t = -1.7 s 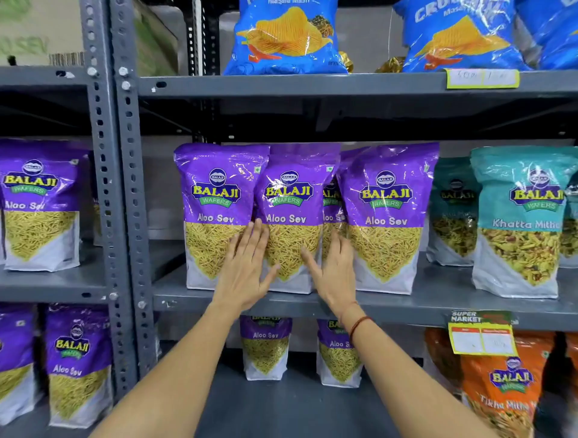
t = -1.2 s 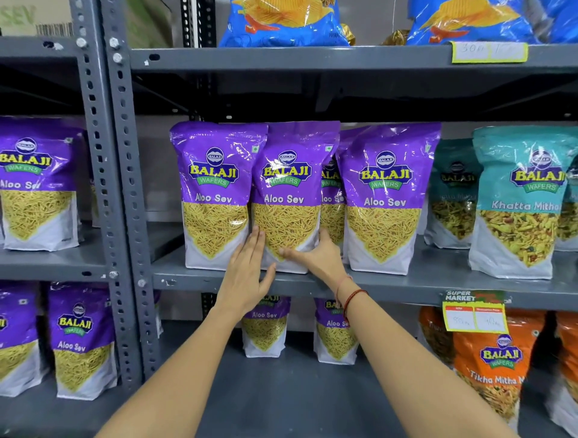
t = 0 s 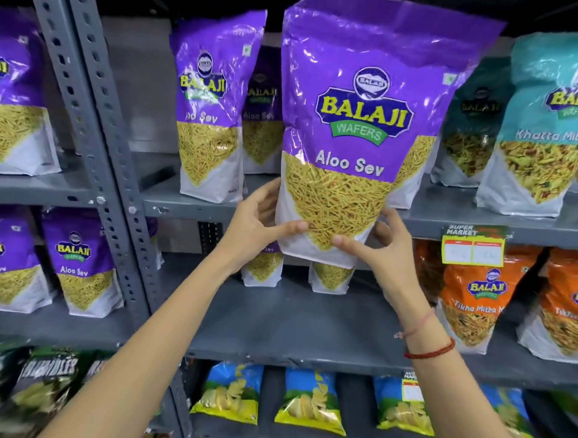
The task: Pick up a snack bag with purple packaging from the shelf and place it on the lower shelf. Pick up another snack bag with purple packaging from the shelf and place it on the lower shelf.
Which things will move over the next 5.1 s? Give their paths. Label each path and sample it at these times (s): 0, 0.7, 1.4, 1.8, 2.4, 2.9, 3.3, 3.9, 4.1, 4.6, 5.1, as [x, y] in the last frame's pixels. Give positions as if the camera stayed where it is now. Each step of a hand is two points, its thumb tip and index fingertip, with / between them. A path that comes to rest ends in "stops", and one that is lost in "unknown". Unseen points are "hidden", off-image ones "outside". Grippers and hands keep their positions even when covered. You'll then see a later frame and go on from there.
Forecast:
purple Balaji Aloo Sev bag: [355, 140] [244, 281] [243, 276] stops
purple Balaji Aloo Sev bag: [415, 158] [415, 158] [415, 158] [415, 158] [415, 158] [408, 120] [388, 192] [340, 286] [341, 283] [350, 286] [353, 285]
left hand: [307, 229]/[293, 181] [244, 344]/[225, 311] [233, 318]/[222, 301] [246, 293]/[239, 290] [362, 180]/[346, 157] [385, 201]/[372, 163] [376, 298]/[372, 255] [337, 348]/[327, 320] [337, 335]/[325, 311] [332, 307]/[320, 288] [326, 159]/[315, 141]
right hand: [332, 244]/[358, 208] [262, 341]/[274, 303] [252, 312]/[263, 286] [273, 274]/[279, 263] [391, 159]/[434, 143] [402, 189]/[413, 172] [396, 286]/[415, 250] [346, 337]/[358, 309] [348, 327]/[360, 302] [363, 310]/[377, 292] [363, 159]/[383, 140]

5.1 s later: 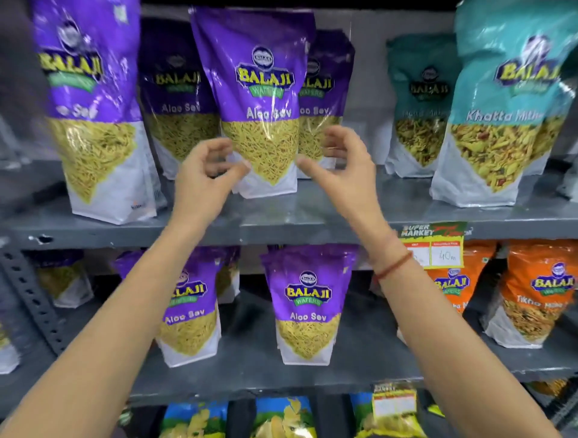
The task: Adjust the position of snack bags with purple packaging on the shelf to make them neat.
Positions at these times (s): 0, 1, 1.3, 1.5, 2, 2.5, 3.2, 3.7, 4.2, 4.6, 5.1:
purple Balaji Aloo Sev bag: [260, 104] [318, 102] [320, 115] [320, 117] [322, 117] [327, 117] [345, 119] stops
purple Balaji Aloo Sev bag: [98, 108] [98, 108] [98, 108] [98, 108] [98, 108] [98, 108] [104, 109] [123, 103] [157, 111] [158, 110] [163, 155]
left hand: [251, 161]/[237, 139] [298, 192]/[289, 163] [295, 195]/[294, 174] [290, 206]/[289, 179] [293, 209]/[293, 182] [288, 199]/[282, 171] [46, 148]/[66, 160] [101, 165]/[102, 152] [132, 211]/[134, 183] [134, 212]/[137, 181] [107, 193]/[94, 169]
right hand: [295, 158]/[319, 134] [322, 181]/[342, 164] [330, 191]/[345, 170] [338, 198]/[344, 176] [341, 199]/[343, 177] [342, 178]/[350, 161] [95, 205]/[147, 161] [109, 190]/[145, 147] [157, 204]/[193, 172] [172, 206]/[199, 178] [168, 182]/[193, 157]

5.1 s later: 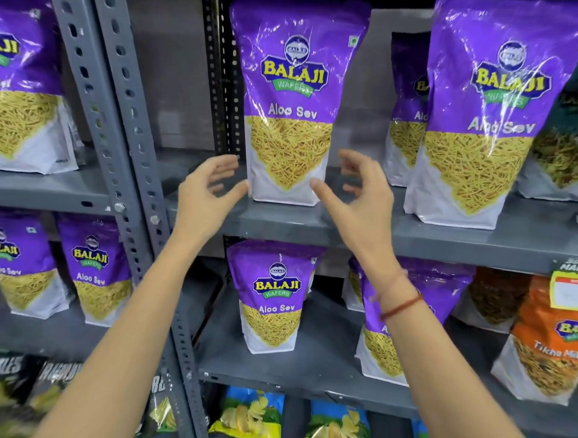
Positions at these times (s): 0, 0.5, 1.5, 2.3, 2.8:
left hand: [250, 184]/[237, 160] [250, 326]/[234, 302] [262, 349]/[254, 324] [344, 368]/[339, 351] [380, 364]/[363, 333]
right hand: [315, 180]/[339, 157] [289, 330]/[309, 300] [274, 349]/[297, 324] [406, 366]/[436, 352] [398, 367]/[407, 337]

